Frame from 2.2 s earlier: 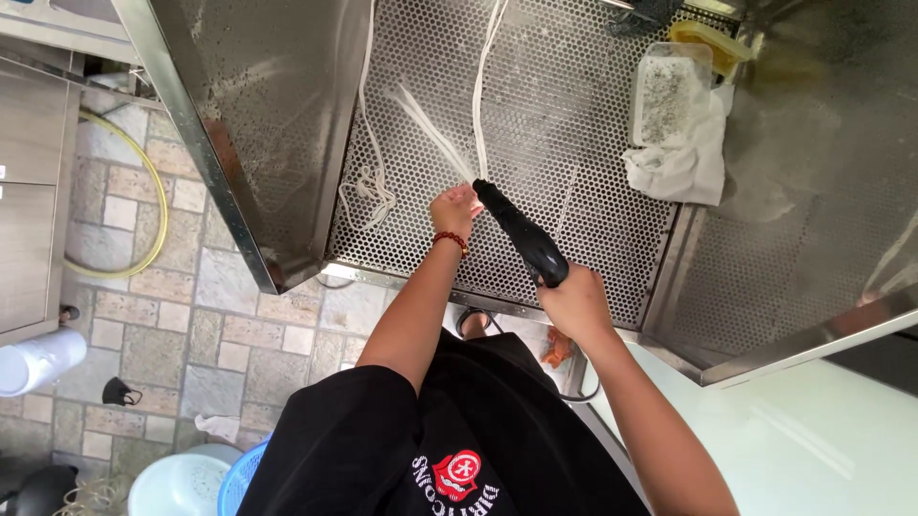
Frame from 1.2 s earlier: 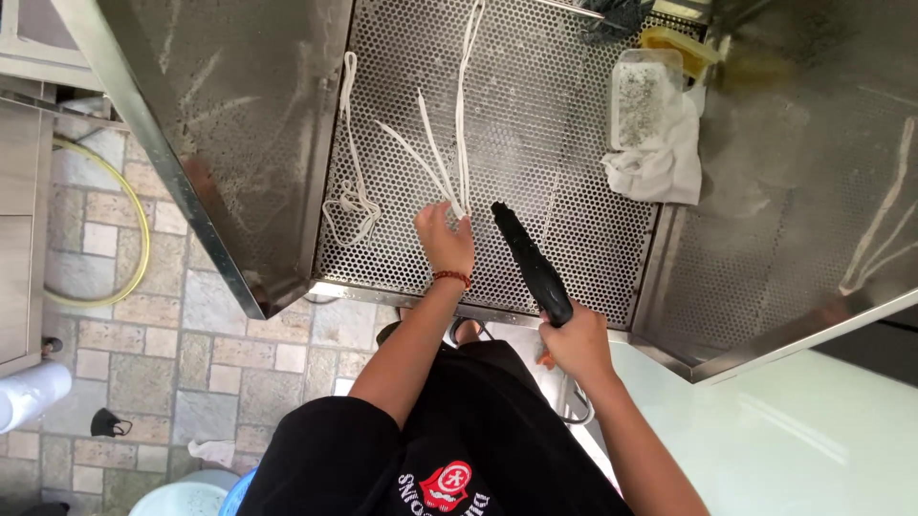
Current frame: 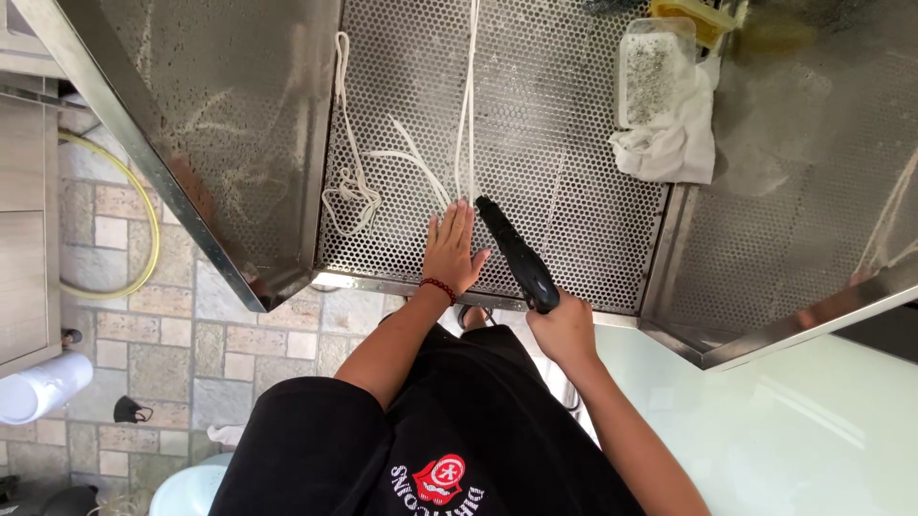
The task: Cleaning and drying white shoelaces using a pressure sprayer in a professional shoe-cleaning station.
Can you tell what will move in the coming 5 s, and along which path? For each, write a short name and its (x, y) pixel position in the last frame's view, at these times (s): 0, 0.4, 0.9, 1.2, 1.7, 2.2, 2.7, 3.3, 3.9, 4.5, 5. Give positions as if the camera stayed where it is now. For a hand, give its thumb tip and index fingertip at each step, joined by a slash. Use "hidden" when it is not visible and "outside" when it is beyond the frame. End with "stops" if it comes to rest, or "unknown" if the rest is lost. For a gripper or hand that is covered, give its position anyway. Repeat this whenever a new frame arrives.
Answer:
black spray gun: (521, 258) (523, 252) (565, 307) (569, 312) (556, 296) (532, 284) (519, 267) (526, 229) (539, 142) (538, 137) (529, 76)
left hand: (488, 248)/(469, 207) (488, 251)/(471, 210) (478, 227)/(488, 212) (479, 226)/(483, 218) (480, 244)/(482, 212) (483, 252)/(481, 219) (483, 259)/(480, 224) (485, 252)/(478, 215) (484, 253)/(476, 214) (486, 249)/(479, 210) (486, 245)/(480, 210)
right hand: (535, 311)/(536, 306) (536, 307)/(536, 300) (564, 369)/(566, 359) (571, 371)/(572, 358) (559, 345)/(563, 333) (529, 330)/(537, 334) (521, 317)/(527, 321) (534, 286)/(541, 282) (541, 200)/(549, 206) (545, 191)/(545, 202) (532, 139)/(532, 146)

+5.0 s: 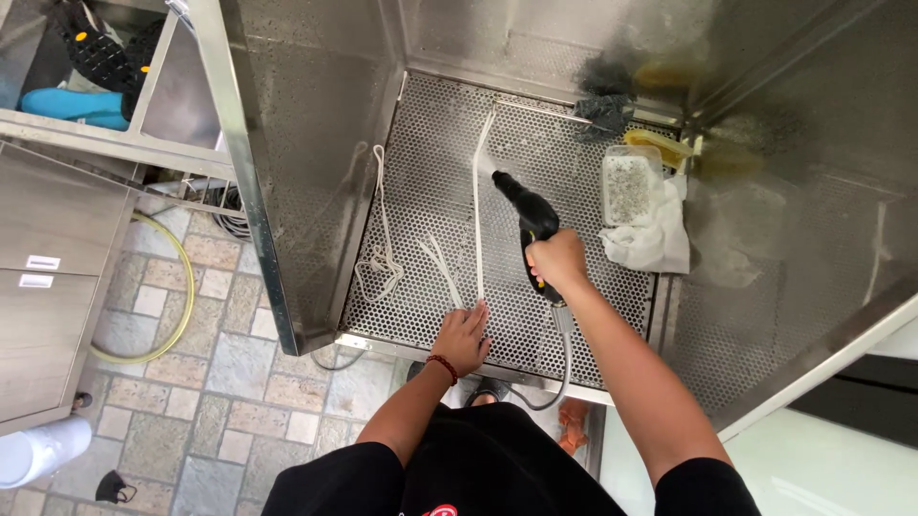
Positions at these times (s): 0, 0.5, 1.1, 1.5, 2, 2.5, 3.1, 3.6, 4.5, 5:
black spray gun: (531, 208) (544, 158) (545, 250) (567, 370) (573, 362) (585, 320) (549, 388) (512, 364) (498, 356) (591, 382)
left hand: (488, 340)/(484, 307) (488, 338)/(484, 307) (491, 340)/(485, 307) (491, 346)/(486, 315) (490, 349)/(484, 317) (489, 348)/(484, 316) (494, 359)/(477, 326) (499, 364)/(481, 323) (501, 370)/(479, 344) (466, 322)/(467, 311)
right hand: (533, 255)/(533, 261) (538, 202)/(538, 207) (548, 297)/(547, 303) (577, 424)/(578, 430) (574, 424)/(575, 428) (582, 376)/(581, 373) (575, 446)/(571, 439) (538, 410)/(540, 404) (527, 403)/(530, 395) (596, 442)/(594, 424)

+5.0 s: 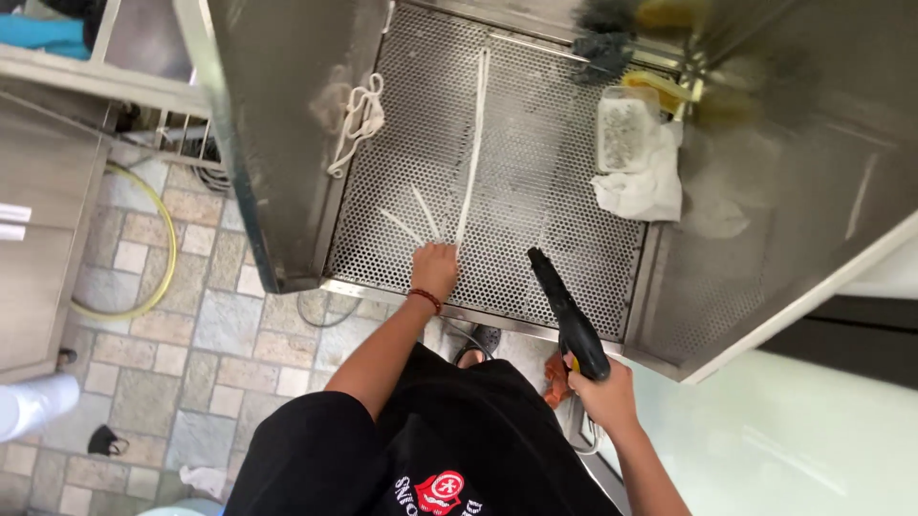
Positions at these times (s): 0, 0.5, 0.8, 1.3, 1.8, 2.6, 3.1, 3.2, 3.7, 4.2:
black spray gun: (571, 317) (594, 279) (598, 249) (597, 258) (595, 254) (583, 257) (572, 261) (571, 260) (563, 267) (552, 278)
white shoelace: (472, 172) (449, 144) (460, 119) (458, 142) (468, 138) (470, 131) (436, 112) (426, 122) (394, 151) (410, 183)
left hand: (450, 261)/(451, 250) (414, 237)/(411, 234) (445, 186)/(434, 179) (497, 31)/(490, 26) (487, 15)/(490, 17) (482, 51)/(482, 66) (416, 130)/(421, 145) (403, 142)/(410, 159) (355, 188)/(376, 203) (374, 236)/(391, 250)
right hand: (571, 374)/(571, 358) (589, 335)/(587, 318) (594, 298)/(594, 282) (589, 300)/(593, 285) (588, 291)/(592, 284) (578, 294)/(583, 292) (567, 308)/(573, 298) (567, 309)/(568, 290) (565, 321)/(564, 297) (558, 335)/(555, 312)

